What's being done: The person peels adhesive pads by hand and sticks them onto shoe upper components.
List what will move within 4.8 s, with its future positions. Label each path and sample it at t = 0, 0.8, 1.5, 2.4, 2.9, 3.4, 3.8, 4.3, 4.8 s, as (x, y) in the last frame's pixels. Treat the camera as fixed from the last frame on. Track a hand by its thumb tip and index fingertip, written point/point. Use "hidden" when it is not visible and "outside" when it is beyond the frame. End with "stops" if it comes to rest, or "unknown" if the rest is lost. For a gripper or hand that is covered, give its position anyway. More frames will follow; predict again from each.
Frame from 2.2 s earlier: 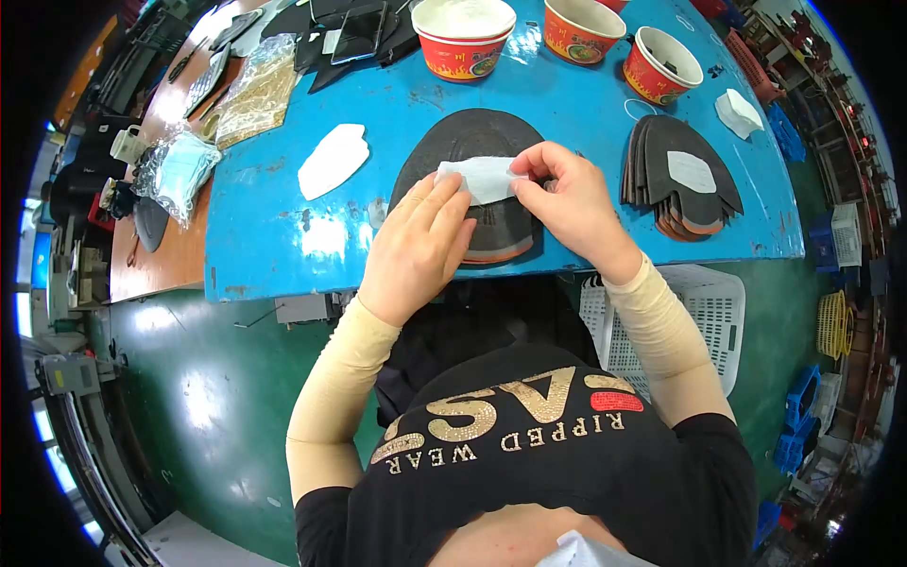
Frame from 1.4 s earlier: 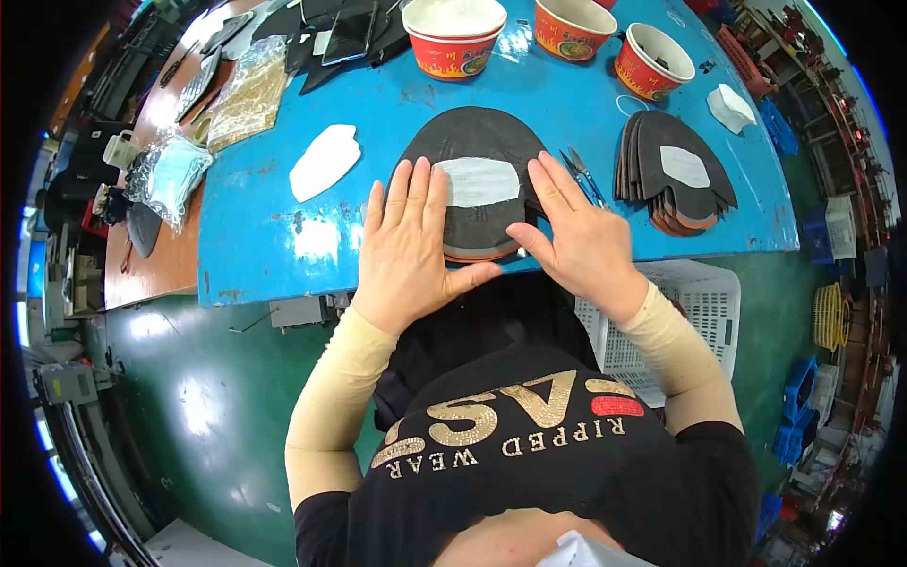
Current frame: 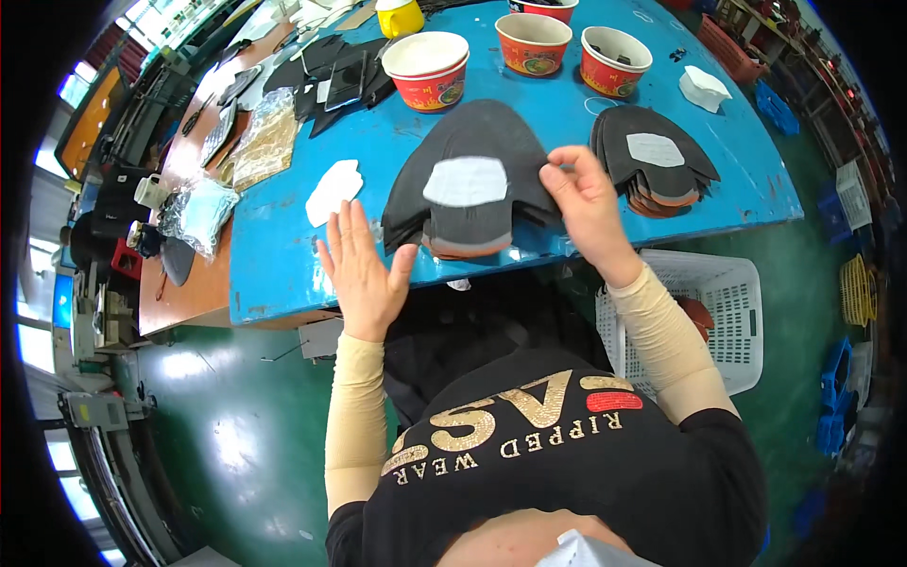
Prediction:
dark leather shoe upper: (471, 167) (457, 109) (659, 130) (633, 144) stops
white adhesive pad: (466, 181) (460, 87) (662, 127) hidden hidden (646, 148) stops
white adhesive pad: hidden hidden hidden hidden (343, 177) (349, 176) (314, 177) (335, 174) (339, 145)
left hand: (420, 247)/(358, 205) (452, 260)/(445, 249) (452, 268)/(450, 255) (378, 227)/(364, 212) (340, 193)/(331, 184) (333, 184)/(336, 189) (304, 188)/(306, 187) (329, 188)/(325, 183) (340, 195)/(297, 176)
right hand: (545, 168)/(547, 161) (576, 90)/(581, 108) (718, 138)/(706, 128) (433, 17)/(427, 5) (367, 102)/(353, 98) (369, 160)/(360, 161) (366, 163)/(359, 166) (335, 178)/(338, 164) (360, 118)/(363, 121)

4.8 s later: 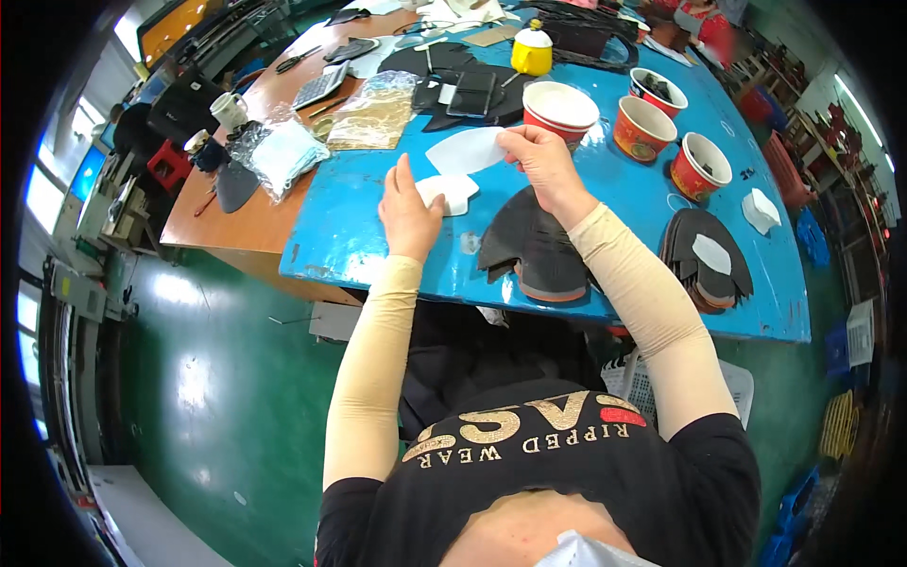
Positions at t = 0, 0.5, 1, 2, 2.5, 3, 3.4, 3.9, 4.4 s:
white adhesive pad: (466, 150) (566, 229) (578, 258) (573, 261) (569, 262) (572, 258) (571, 259) (561, 268) (608, 217)
left hand: (438, 194)/(407, 159) (558, 280)/(556, 237) (566, 292)/(565, 260) (548, 285)/(558, 269) (545, 287)/(555, 265) (541, 281)/(554, 270) (545, 277)/(554, 263) (531, 275)/(540, 273) (432, 240)/(436, 241)
right hand: (496, 136)/(494, 139) (562, 250)/(561, 249) (585, 272)/(570, 269) (569, 277)/(556, 279) (562, 278)/(554, 281) (561, 281)/(557, 282) (559, 283)/(558, 284) (557, 288)/(559, 291) (610, 234)/(621, 233)

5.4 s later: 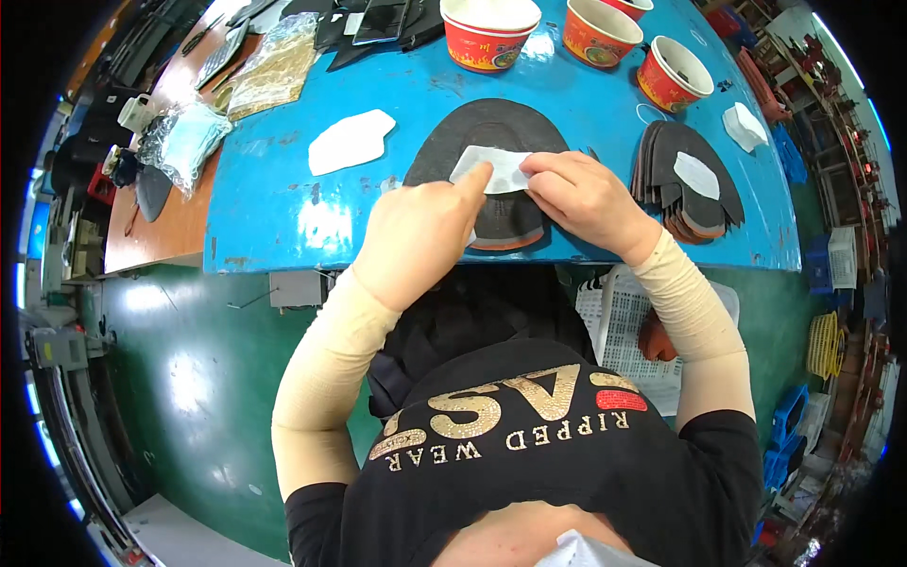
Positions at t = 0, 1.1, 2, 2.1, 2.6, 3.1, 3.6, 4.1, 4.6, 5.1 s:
dark leather shoe upper: (493, 159) (493, 159) (494, 165) (503, 165) (715, 158) (699, 172) stops
white adhesive pad: (493, 169) (506, 163) (489, 180) (495, 181) (715, 163) (711, 168) (704, 174) stops
white adhesive pad: (469, 237) (420, 280) (455, 326) (461, 327) (469, 322) (508, 271) (483, 270) (474, 263) (489, 238) (489, 240)
left hand: (476, 207)/(479, 175) (412, 222)/(416, 191) (439, 264)/(452, 247) (446, 263)/(458, 246) (449, 249)/(460, 229) (492, 197)/(494, 165) (461, 241)/(433, 177) (444, 248)/(433, 195) (488, 273)/(485, 227) (482, 260)/(488, 229)
right hand: (541, 191)/(546, 187) (436, 260)/(450, 166) (543, 189)/(565, 179) (552, 180)/(573, 168) (755, 173)/(753, 166) (672, 182)/(672, 161) (489, 240)/(488, 235) (494, 234)/(492, 232) (493, 245)/(495, 236) (503, 233)/(492, 230)

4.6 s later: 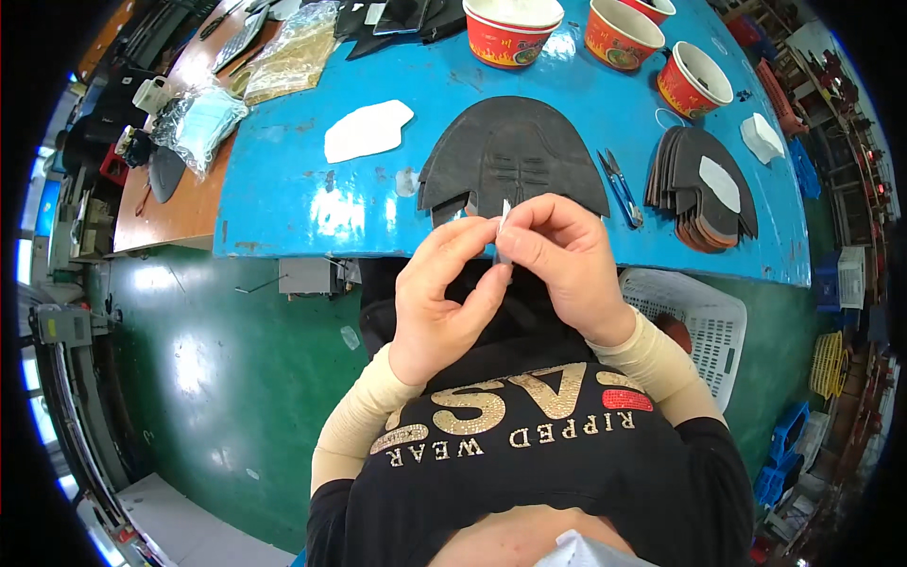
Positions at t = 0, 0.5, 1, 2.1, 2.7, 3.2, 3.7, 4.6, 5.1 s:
white adhesive pad: (503, 234) (502, 236) (496, 237) (558, 218) (511, 219) (524, 251) (512, 158) (518, 168) (518, 168)
left hand: (500, 270)/(499, 223) (494, 256)/(502, 225) (490, 249)/(495, 225) (342, 228)/(333, 222) (494, 226)/(511, 254) (509, 276)/(512, 283) (485, 158)/(460, 171) (485, 204)/(489, 169) (441, 213)/(440, 180)
right hand: (506, 241)/(508, 233) (517, 230)/(506, 227) (507, 231)/(498, 229) (588, 202)/(585, 206) (522, 265)/(533, 264) (546, 215)/(526, 198) (554, 165)/(547, 152) (521, 235)/(550, 158) (571, 181)/(594, 154)

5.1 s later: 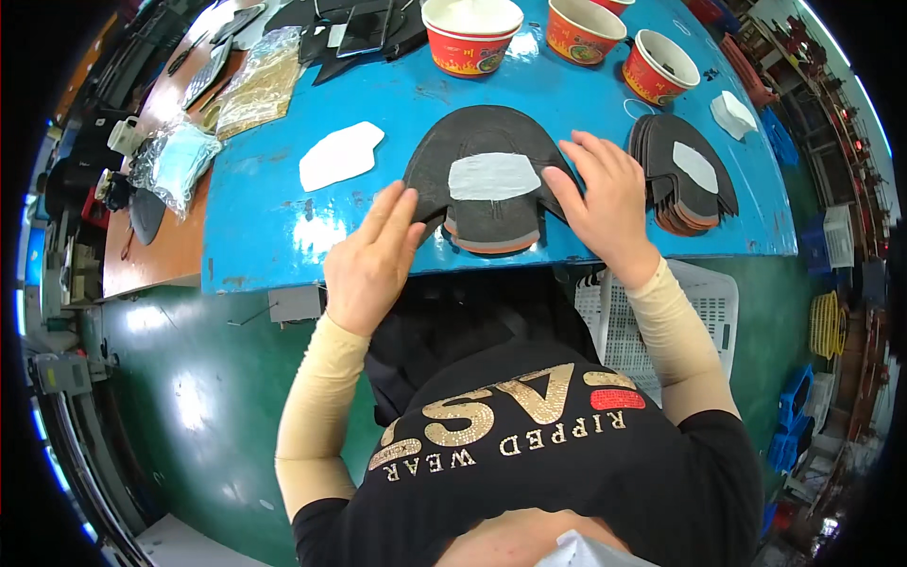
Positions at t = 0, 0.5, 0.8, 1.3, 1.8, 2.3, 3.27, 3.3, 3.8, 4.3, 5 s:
white adhesive pad: (493, 176) (642, 148) (702, 144) (696, 166) stops
dark leather shoe upper: (490, 170) (441, 243) (696, 139) (690, 164) stops
white adhesive pad: hidden hidden hidden hidden hidden (352, 153) (379, 213) (373, 208) (298, 177) (382, 237) (500, 197)
white adhesive pad: hidden hidden hidden hidden hidden hidden (417, 243) (412, 244) (370, 234) (350, 174) (350, 174)
left hand: (422, 231)/(417, 199) (406, 241)/(394, 217) (382, 198)/(386, 180) outside (430, 11)/outside (336, 169)/(328, 145) (349, 194)/(363, 195) (337, 187)/(353, 189) (275, 151)/(284, 152) (374, 204)/(376, 204) (505, 256)/(496, 223)
right hand: (547, 185)/(567, 155) (538, 272)/(531, 264) (743, 155)/(744, 147) (730, 174)/(736, 164) (667, 203)/(655, 148) (660, 195)/(642, 160) (414, 267)/(391, 169) (410, 259)/(388, 174) (388, 222)/(378, 202) (390, 177)/(383, 180) (498, 220)/(495, 220)

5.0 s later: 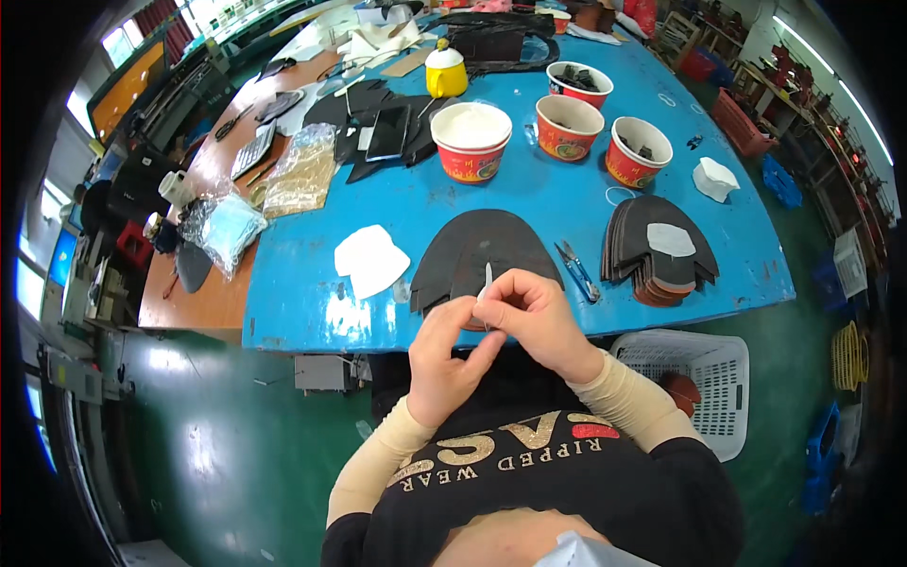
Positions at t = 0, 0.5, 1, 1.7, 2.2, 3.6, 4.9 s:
white adhesive pad: (488, 288) (481, 285) (471, 291) (463, 300) (472, 296) (466, 316) (505, 273)
left hand: (493, 334)/(484, 308) (466, 313)/(468, 302) (457, 315)/(462, 309) (452, 322)/(455, 315) (460, 318)/(463, 309) (434, 309)/(440, 309) (486, 289)/(456, 228)
right hand: (484, 306)/(484, 306) (487, 299)/(477, 304) (473, 311)/(472, 310) (465, 311)/(465, 311) (471, 308)/(470, 309) (469, 311)/(473, 305) (526, 270)/(517, 275)

